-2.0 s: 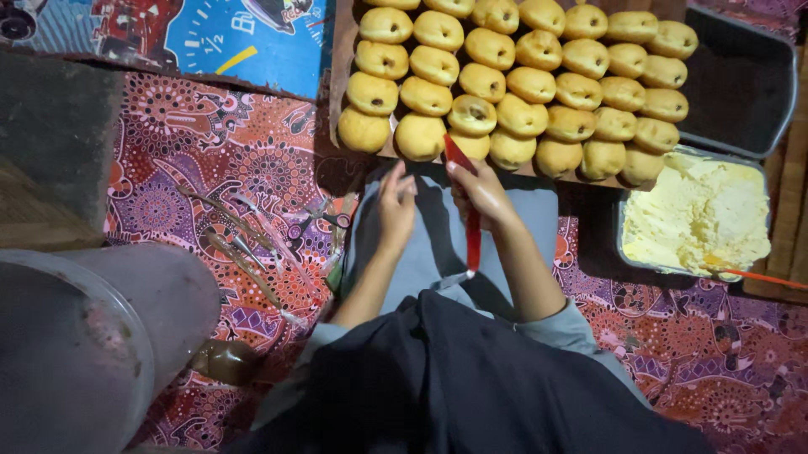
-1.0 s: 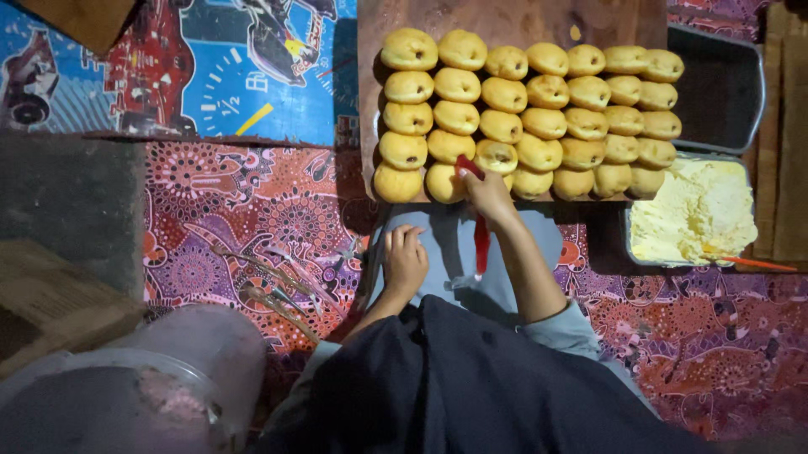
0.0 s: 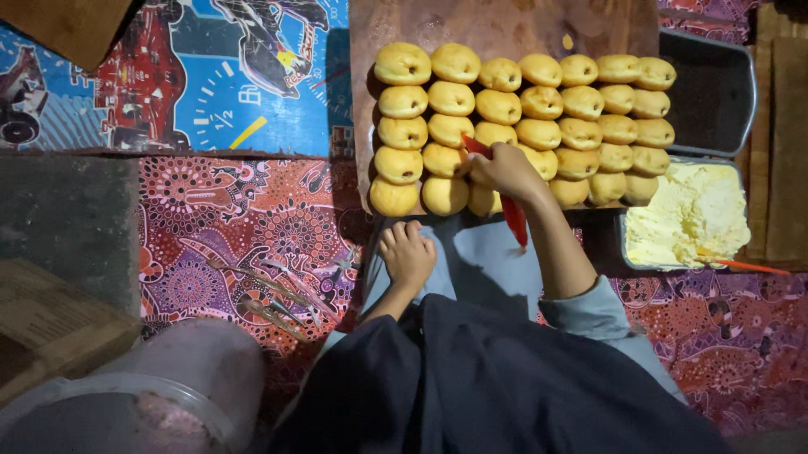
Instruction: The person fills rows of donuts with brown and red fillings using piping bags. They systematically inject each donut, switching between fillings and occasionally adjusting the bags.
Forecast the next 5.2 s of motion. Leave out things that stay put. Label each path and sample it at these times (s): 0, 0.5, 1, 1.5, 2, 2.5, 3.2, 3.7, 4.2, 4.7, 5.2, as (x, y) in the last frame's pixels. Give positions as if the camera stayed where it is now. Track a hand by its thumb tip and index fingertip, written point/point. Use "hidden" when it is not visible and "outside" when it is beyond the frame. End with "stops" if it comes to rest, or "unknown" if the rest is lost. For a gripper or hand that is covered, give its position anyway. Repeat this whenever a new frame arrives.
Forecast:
red filling piping bag: (501, 184) (502, 175) (519, 157) (508, 147) (522, 136) (510, 109) (517, 129) (516, 248) stops
left hand: (422, 237)/(416, 226) (424, 237)/(416, 225) (422, 236)/(416, 226) (422, 235)/(415, 227) (422, 236)/(415, 227) (423, 235)/(415, 226) (427, 234)/(416, 228) (510, 283)/(510, 278) (504, 277)/(498, 280) (504, 280)/(496, 279) (507, 291)/(497, 289)
right hand: (471, 158)/(491, 167) (468, 150)/(487, 156) (476, 139)/(499, 145) (464, 120)/(481, 124) (479, 116)/(496, 122) (471, 77)/(491, 89) (491, 89)/(498, 116) (528, 230)/(515, 229) (514, 249)/(515, 228) (509, 251)/(511, 232) (514, 231)/(513, 219)

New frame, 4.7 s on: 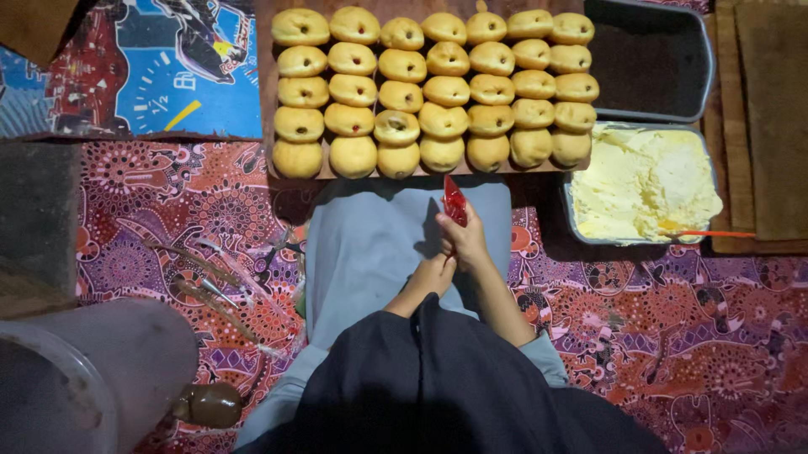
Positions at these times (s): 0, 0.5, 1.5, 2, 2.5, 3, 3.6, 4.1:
red filling piping bag: (454, 218) (454, 220) (446, 216) (464, 212) (469, 194) (462, 188) (471, 189) (533, 219)
left hand: (454, 259)/(450, 261) (458, 270)/(452, 271) (444, 261)/(437, 261) (462, 269)/(455, 268) (446, 262)/(439, 254) (425, 249)/(428, 252) (435, 237)/(412, 205) (466, 235)/(476, 234)
right hand: (439, 218)/(445, 203) (444, 198)/(445, 190) (444, 172)/(439, 186) (460, 167)/(456, 182) (456, 142)/(453, 158) (450, 129)/(453, 140) (480, 150)/(472, 172) (564, 226)/(524, 168)

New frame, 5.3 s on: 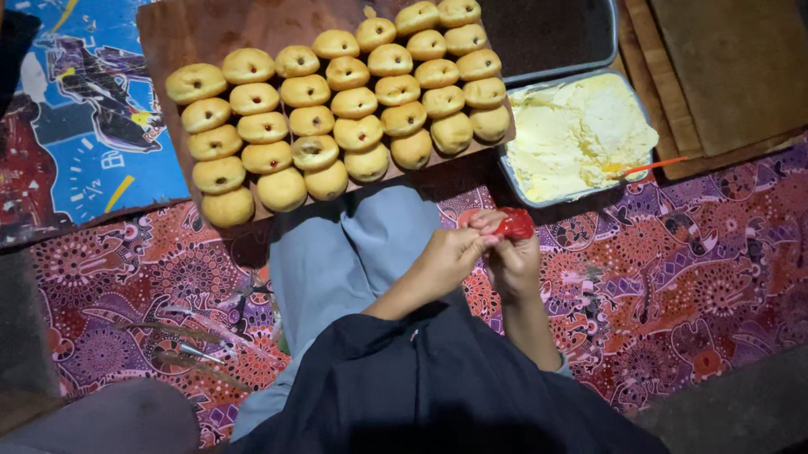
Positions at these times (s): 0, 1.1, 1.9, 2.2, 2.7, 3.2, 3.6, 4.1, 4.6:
red filling piping bag: (509, 224) (501, 206) (457, 184) (442, 171) (431, 141) (413, 131) (414, 129) (415, 129) (420, 124)
left hand: (490, 241)/(491, 244) (479, 245)/(481, 270) (448, 281)/(444, 293) (447, 280)/(444, 288) (440, 253)/(440, 250) (339, 254)/(349, 249) stops
right hand: (495, 235)/(488, 230) (503, 199)/(491, 217) (470, 160)/(465, 185) (429, 166)/(420, 159) (393, 134)/(401, 127) (388, 135)/(404, 136) (388, 132)/(406, 131) (387, 135)/(410, 137) (393, 135)/(420, 133)

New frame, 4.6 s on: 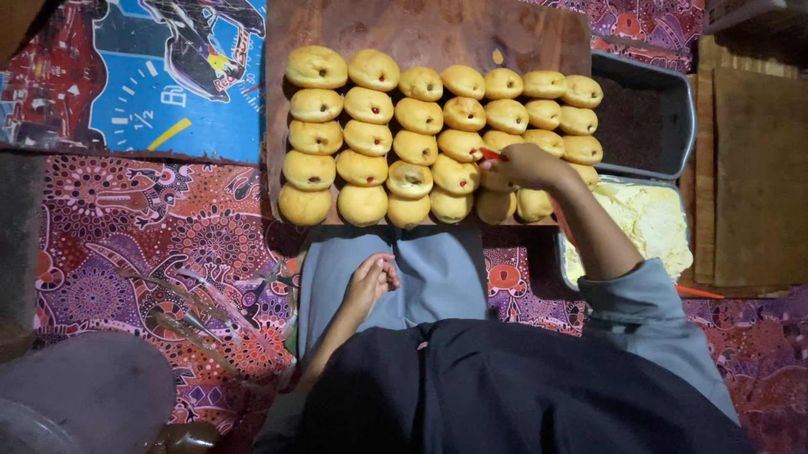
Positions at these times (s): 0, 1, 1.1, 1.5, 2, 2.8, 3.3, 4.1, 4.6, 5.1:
red filling piping bag: (511, 166) (512, 142) (513, 142) (512, 185) (519, 241) (555, 226) (530, 143) (515, 121) stops
left hand: (379, 261)/(391, 260) (379, 258)/(392, 256) (379, 260)/(392, 258) (423, 270)/(427, 263) (477, 269)/(488, 267) (510, 297)/(506, 308) (482, 283)/(487, 275) (386, 263)/(404, 264) stops
right hand: (482, 168)/(505, 173) (478, 128)/(496, 140) (478, 126)/(485, 136) (515, 187)/(494, 172) (531, 271)/(504, 249) (555, 215)/(549, 230) (513, 133)/(510, 146) (485, 118)/(496, 131) (483, 107)/(497, 115) (482, 99)/(484, 120)

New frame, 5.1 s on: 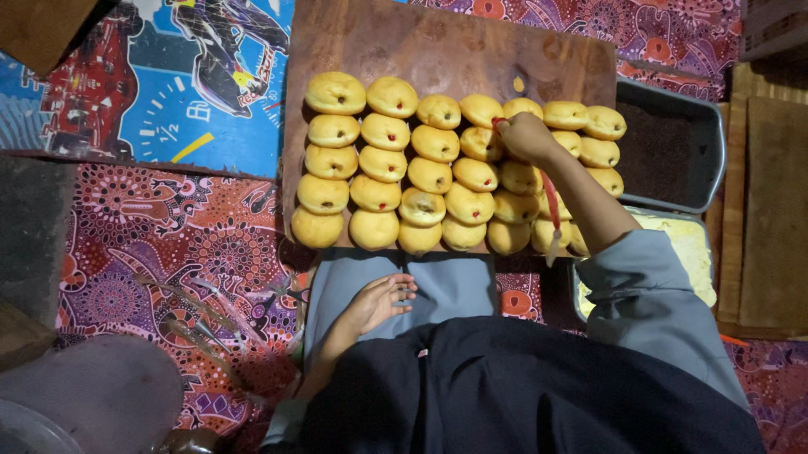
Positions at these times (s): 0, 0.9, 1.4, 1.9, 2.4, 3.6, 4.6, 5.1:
red filling piping bag: (526, 144) (544, 167) (529, 168) (525, 167) (534, 169) hidden hidden (215, 333)
translucent plastic bucket: (86, 401) (86, 401) (86, 401) (86, 401) (86, 401) (145, 393) (185, 389) (48, 386)
left hand: (392, 277)/(410, 280) (395, 278)/(411, 279) (396, 280)/(412, 280) (394, 277)/(410, 277) (391, 277)/(407, 277) (275, 432)/(252, 426) (174, 371)/(138, 381) outside
right hand: (497, 121)/(498, 141) (540, 155)/(534, 160) (506, 156)/(514, 162) (489, 141)/(498, 153) (508, 157)/(505, 168) (280, 366)/(266, 341) (265, 400)/(239, 362) (271, 378)/(257, 376)

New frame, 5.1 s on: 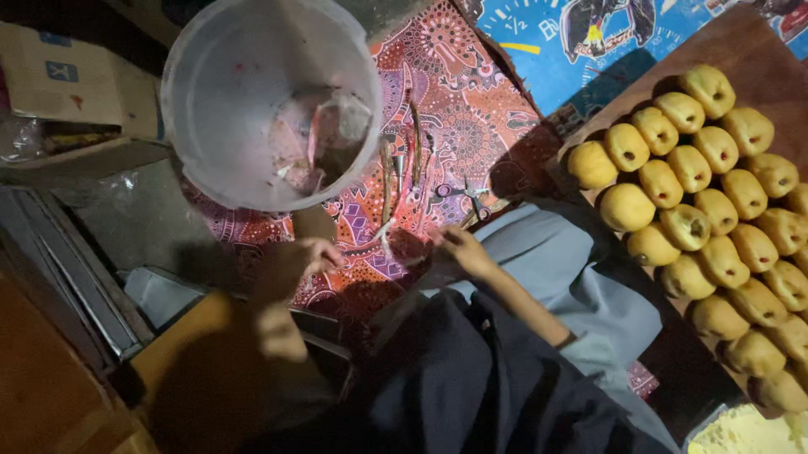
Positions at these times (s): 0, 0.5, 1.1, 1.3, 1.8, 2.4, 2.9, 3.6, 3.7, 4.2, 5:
brown filling piping bag: (313, 224) (316, 226) (373, 253) (422, 256) (616, 362) (710, 426) (681, 403) (654, 395) (653, 395) (650, 395) (680, 405)
left hand: (314, 242)/(332, 256) (337, 219)/(292, 217) (380, 259)/(374, 244) (428, 268)/(419, 238) (612, 370)/(609, 332) outside/(697, 430) (675, 434)/(675, 415) (646, 426)/(653, 401) (645, 426)/(651, 402) (638, 426)/(643, 403) (778, 247)/outside
right hand: (434, 240)/(426, 230) (477, 238)/(471, 232) (463, 244)/(457, 235) (454, 256)/(451, 225) (654, 340)/(650, 316) (744, 389)/(747, 376) (699, 368)/(699, 359) (665, 370)/(664, 363) (664, 370)/(663, 362) (662, 371)/(660, 364) (674, 415)/(677, 390)

